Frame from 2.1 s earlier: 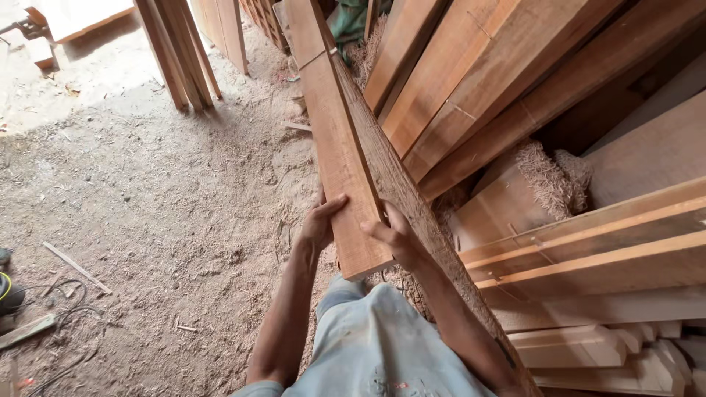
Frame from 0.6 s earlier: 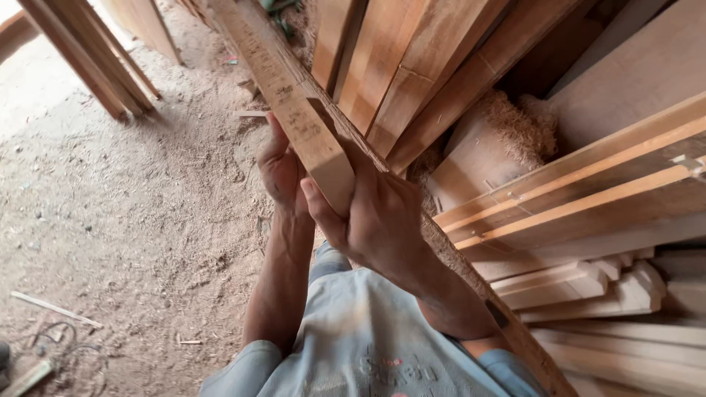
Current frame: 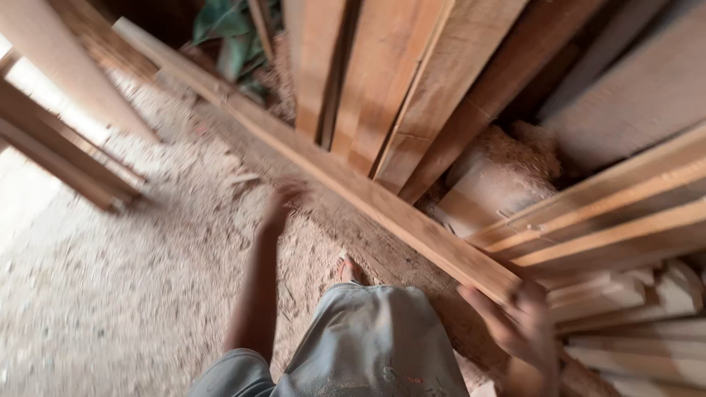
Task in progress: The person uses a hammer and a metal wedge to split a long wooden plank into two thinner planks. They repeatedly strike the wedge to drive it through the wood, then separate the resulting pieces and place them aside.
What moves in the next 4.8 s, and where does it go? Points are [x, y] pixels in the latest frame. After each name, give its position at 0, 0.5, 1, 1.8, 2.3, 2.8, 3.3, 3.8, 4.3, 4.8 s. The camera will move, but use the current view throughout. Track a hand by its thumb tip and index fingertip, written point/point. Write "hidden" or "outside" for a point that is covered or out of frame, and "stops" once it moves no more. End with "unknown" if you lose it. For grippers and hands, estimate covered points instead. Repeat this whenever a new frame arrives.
reddish wooden plank tied with string: [314, 163] [339, 207] [315, 178] [418, 125] [560, 130] [491, 209] stops
long saw-marked wooden plank tied with string: [441, 94] [441, 94] [441, 94] [441, 94] [441, 94] [441, 94] [434, 100] [564, 178] [502, 237] [438, 297]
hatchet-style hammer with wooden handle: hidden hidden [548, 379] [548, 379] [548, 379] [548, 379] [548, 379] [542, 372] [514, 376] outside
left hand: [305, 190]/[309, 182] [271, 123]/[278, 114] [258, 137]/[277, 117] [483, 147]/[494, 133] [596, 99]/[593, 124] [456, 90]/[414, 73] [454, 136]/[402, 84] [495, 197]/[493, 169] [577, 296]/[580, 288] [447, 320]/[474, 299]
right hand: [470, 288]/[477, 256] [572, 333]/[602, 317] [468, 270]/[446, 260] [526, 388]/[518, 376] [533, 379]/[525, 367] outside/[525, 392] [528, 391]/[551, 373] [537, 389]/[550, 370] outside/[503, 386] outside

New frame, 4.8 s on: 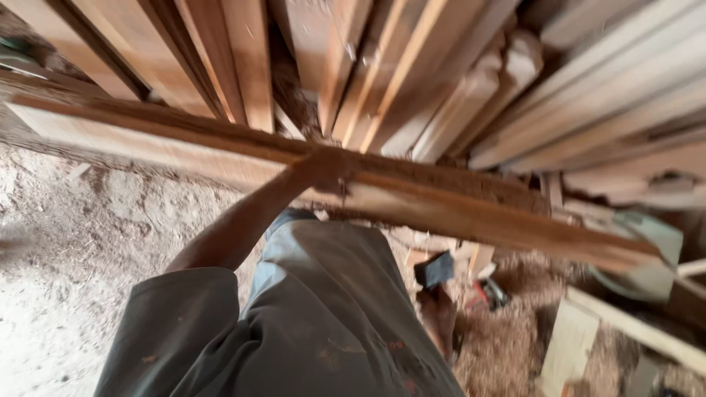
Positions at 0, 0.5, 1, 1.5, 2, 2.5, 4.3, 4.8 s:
long saw-marked wooden plank tied with string: [342, 185] [326, 175] [323, 167] [500, 197] stops
hatchet-style hammer with wooden handle: [435, 276] [457, 240] [458, 203] [477, 196] stops
left hand: [347, 203]/[364, 171] [330, 209]/[342, 150] [296, 187]/[291, 148] [315, 361]/[309, 351] [334, 305]/[344, 302] [416, 308]/[412, 300] unknown
right hand: [422, 296]/[425, 296] [443, 260]/[448, 259] [455, 222]/[465, 211] [436, 270]/[440, 257] [424, 340]/[429, 327] outside/[577, 391] outside outside

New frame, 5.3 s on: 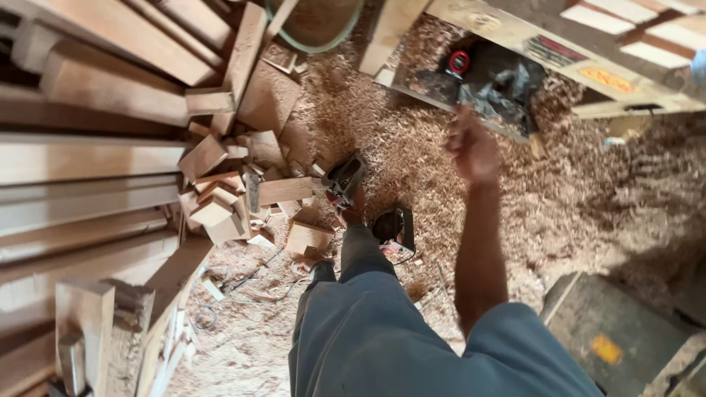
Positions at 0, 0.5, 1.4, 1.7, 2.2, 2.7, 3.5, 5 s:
long saw-marked wooden plank tied with string: [86, 331] [86, 331] [86, 331] [86, 331] [86, 331] outside outside outside
hatchet-style hammer with wooden handle: [72, 366] [72, 366] [72, 366] [72, 366] [72, 366] [124, 324] [71, 392] outside
small thin wooden wedge: hidden [221, 259] outside outside outside outside outside outside
left hand: [277, 384]/[261, 374] [297, 386]/[279, 376] outside outside outside outside outside outside
right hand: [465, 115]/[451, 114] [236, 241]/[225, 238] outside outside outside [131, 319]/[120, 309] outside/[98, 396] outside

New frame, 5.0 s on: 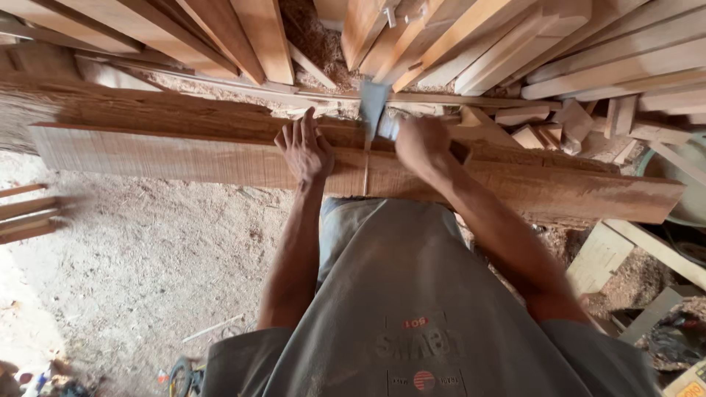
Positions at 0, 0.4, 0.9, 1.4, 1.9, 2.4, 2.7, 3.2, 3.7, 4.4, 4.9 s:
hatchet-style hammer with wooden handle: [381, 114] [386, 121] [470, 164] [456, 187] [448, 190] [449, 189] [450, 190] [450, 189] [449, 187] [447, 205] [408, 224]
small thin wooden wedge: hidden hidden [301, 216] [351, 244] [354, 226] [355, 213] [354, 207] [352, 206] stops
left hand: [316, 117]/[310, 97] [315, 119]/[308, 95] [261, 195]/[302, 168] [327, 220]/[340, 216] [350, 208]/[336, 199] [335, 206]/[338, 192] [334, 204]/[336, 192] [336, 206]/[339, 197] [339, 200]/[344, 194] [332, 201]/[334, 200] [323, 158]/[281, 135]
right hand: [407, 124]/[408, 110] [408, 134]/[407, 115] [470, 193]/[480, 160] [472, 205]/[473, 184] [469, 206]/[472, 185] [469, 207]/[469, 182] [468, 208]/[470, 182] [467, 208]/[471, 179] [468, 207]/[470, 178] [459, 220]/[459, 196] [431, 224]/[431, 214]

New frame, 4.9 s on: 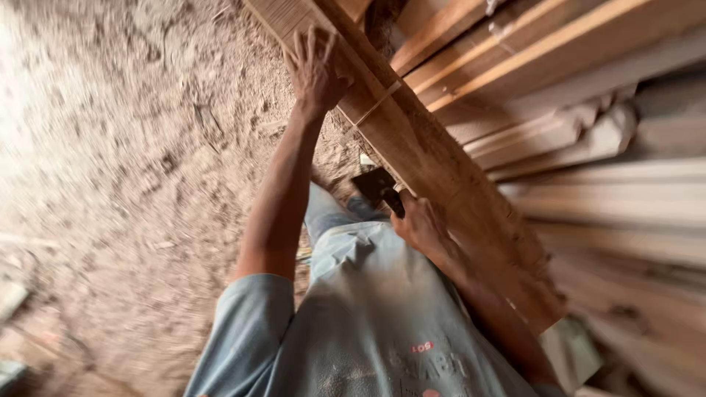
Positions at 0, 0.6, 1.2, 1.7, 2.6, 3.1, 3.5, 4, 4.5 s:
long saw-marked wooden plank tied with string: [375, 108] [370, 113] [372, 108] [373, 107] [295, 20] [295, 31] [306, 64] [270, 104] [306, 167]
hatchet-style hammer with wooden handle: [379, 190] [327, 168] [335, 162] [451, 229] [532, 227] [499, 207] [519, 227] [514, 242] [509, 237]
small thin wooden wedge: [395, 86] [395, 86] [395, 86] [395, 86] outside [308, 5] [306, 24] [281, 70] [251, 92]
small thin wooden wedge: [349, 135] [349, 135] [349, 135] [349, 135] hidden hidden hidden [227, 110] hidden
left hand: [350, 81]/[337, 28] [338, 79]/[360, 48] [338, 76]/[363, 40] [354, 82]/[359, 44] [378, 147]/[396, 114] [453, 207]/[443, 211] [455, 211]/[446, 225] [389, 244]/[387, 239] [421, 263]/[432, 235]
right hand: [395, 207]/[401, 198] [336, 183]/[346, 165] [344, 183]/[352, 165] [421, 236]/[424, 250] [496, 228]/[501, 238] [478, 221]/[484, 223] [491, 238]/[495, 241] [483, 252]/[475, 249] [479, 248]/[473, 249]

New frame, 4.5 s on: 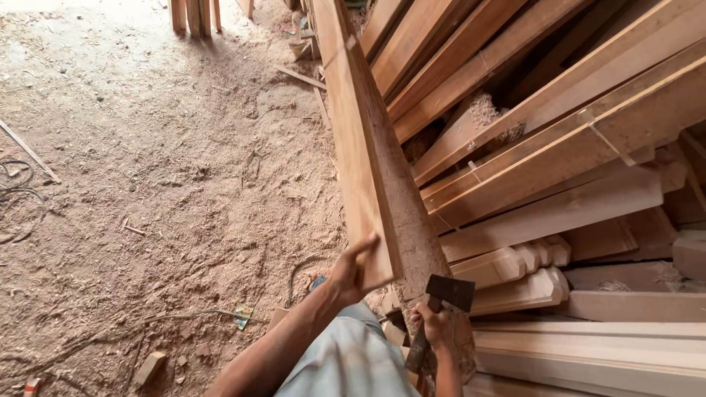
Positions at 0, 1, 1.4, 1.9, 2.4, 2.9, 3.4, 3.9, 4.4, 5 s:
long saw-marked wooden plank tied with string: [347, 99] [363, 107] [357, 103] [353, 96] [351, 93] [351, 86] [353, 91] [359, 89] [378, 100] [366, 102]
hatchet-style hammer with wooden handle: [445, 299] [445, 302] [454, 300] [440, 109] [353, 48] outside [398, 108] [420, 252] [420, 248] [446, 221]
small thin wooden wedge: [352, 43] [347, 48] [346, 49] [343, 53] [344, 67] [347, 61] [346, 63] hidden hidden hidden
left hand: [372, 238]/[386, 249] [371, 188]/[380, 198] [371, 209]/[402, 220] [396, 198]/[381, 200] [396, 208]/[376, 207] [394, 205]/[378, 202] [394, 209]/[380, 206] [386, 178]/[382, 175] [365, 71]/[365, 80] [403, 205]/[405, 209]
right hand: [417, 297]/[412, 303] [420, 299]/[417, 301] [423, 297]/[421, 310] [413, 119]/[419, 136] [352, 59]/[366, 71] outside [393, 116]/[396, 140] [404, 268]/[411, 276] [401, 258]/[408, 278] [431, 240]/[441, 248]

